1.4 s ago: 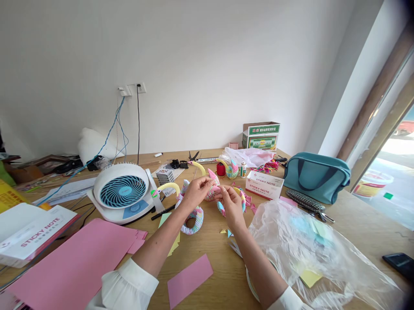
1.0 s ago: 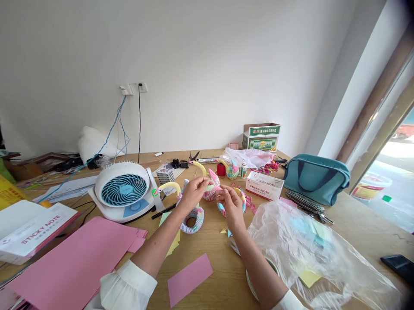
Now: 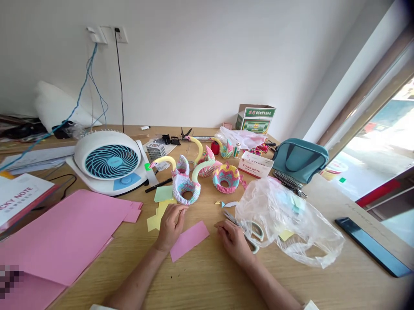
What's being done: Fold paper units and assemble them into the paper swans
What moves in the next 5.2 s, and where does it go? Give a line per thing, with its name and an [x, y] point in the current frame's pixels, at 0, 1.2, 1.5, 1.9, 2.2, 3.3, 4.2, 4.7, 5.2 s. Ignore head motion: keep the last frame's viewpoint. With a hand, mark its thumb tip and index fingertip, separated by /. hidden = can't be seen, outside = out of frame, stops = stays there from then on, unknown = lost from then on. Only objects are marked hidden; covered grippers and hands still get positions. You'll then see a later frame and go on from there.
left hand: [184, 211]/[188, 210] [192, 222]/[196, 225] [192, 222]/[196, 225] [169, 196]/[182, 188] [170, 192]/[179, 193] [208, 144]/[208, 159] [211, 152]/[208, 154] unknown
right hand: [220, 228]/[215, 230] [217, 231]/[212, 236] [217, 232]/[212, 237] [217, 232]/[212, 237] [217, 233]/[212, 238] [196, 185]/[199, 173] [198, 180]/[194, 172] [197, 181]/[194, 173] [197, 184]/[197, 175]

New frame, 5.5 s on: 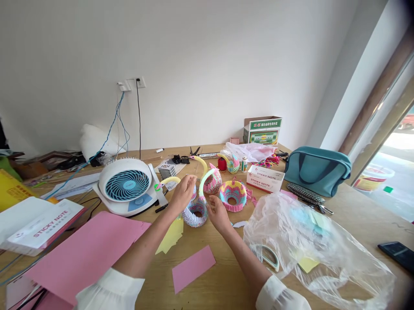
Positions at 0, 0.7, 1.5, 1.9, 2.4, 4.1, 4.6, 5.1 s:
pastel paper swan with green neck: [195, 212] [193, 210] [188, 205] [189, 205] [188, 205] [188, 209] stops
left hand: [195, 178]/[198, 181] [181, 209]/[182, 196] unknown
right hand: [207, 206]/[208, 197] [204, 213]/[204, 207] [195, 192]/[198, 193] [197, 191]/[199, 194] [198, 189]/[202, 194] unknown

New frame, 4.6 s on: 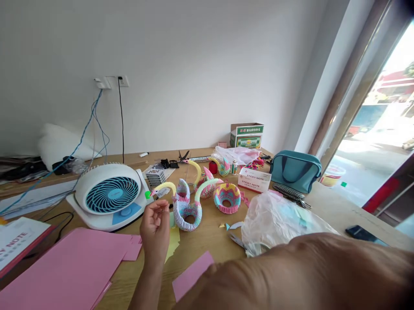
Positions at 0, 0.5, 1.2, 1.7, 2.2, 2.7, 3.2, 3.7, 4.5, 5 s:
left hand: [169, 205]/[164, 203] [168, 204]/[164, 201] [163, 204]/[164, 203] [155, 204]/[155, 203] [160, 205]/[161, 204] [122, 210]/[119, 210] [178, 199]/[179, 199] [147, 210]/[150, 209] [178, 214]/[179, 200] [186, 220]/[181, 208]

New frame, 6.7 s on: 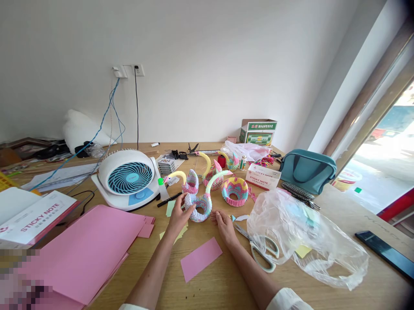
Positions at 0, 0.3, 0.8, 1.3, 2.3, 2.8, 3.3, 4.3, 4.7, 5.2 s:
pastel paper swan with green neck: [199, 207] [200, 206] [199, 202] [203, 197] [201, 202] [202, 203] [202, 203] [202, 202] [201, 201] [199, 204]
left hand: [194, 205]/[188, 194] [192, 202]/[188, 192] [192, 205]/[186, 198] [194, 196]/[194, 191] [194, 197]/[196, 191] [174, 196]/[175, 193] [174, 167]/[177, 174] unknown
right hand: [217, 211]/[211, 214] [217, 211]/[212, 214] [218, 206]/[216, 201] [213, 207]/[209, 203] [217, 205]/[213, 198] [214, 205]/[215, 195] [220, 201]/[220, 194] [187, 187]/[185, 193] [188, 187]/[184, 188] [200, 189]/[195, 185]

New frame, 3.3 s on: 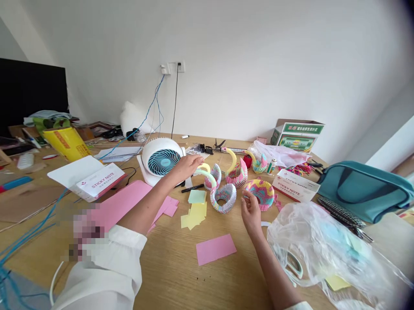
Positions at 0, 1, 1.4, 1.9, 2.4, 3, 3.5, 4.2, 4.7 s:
small pink paper rectangle: [216, 249] [216, 249] [216, 249] [216, 249] [216, 249] [216, 249] [216, 246] [210, 241] [195, 239]
right hand: [242, 199]/[243, 192] [211, 178]/[209, 183] [213, 178]/[208, 178] [224, 183]/[219, 178] [227, 206]/[220, 205] [251, 197]/[246, 197] [233, 232]/[227, 228] [227, 252]/[220, 237] [277, 257]/[267, 244]

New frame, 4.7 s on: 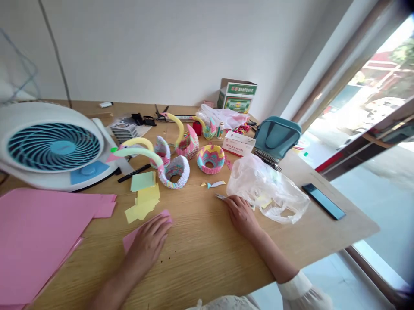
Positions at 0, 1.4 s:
small pink paper rectangle: [146, 232] [138, 238]
translucent plastic bag of paper notes: [265, 189] [283, 188]
left hand: [163, 234]/[173, 224] [196, 220]/[203, 217]
right hand: [229, 207]/[221, 201] [271, 151]/[262, 140]

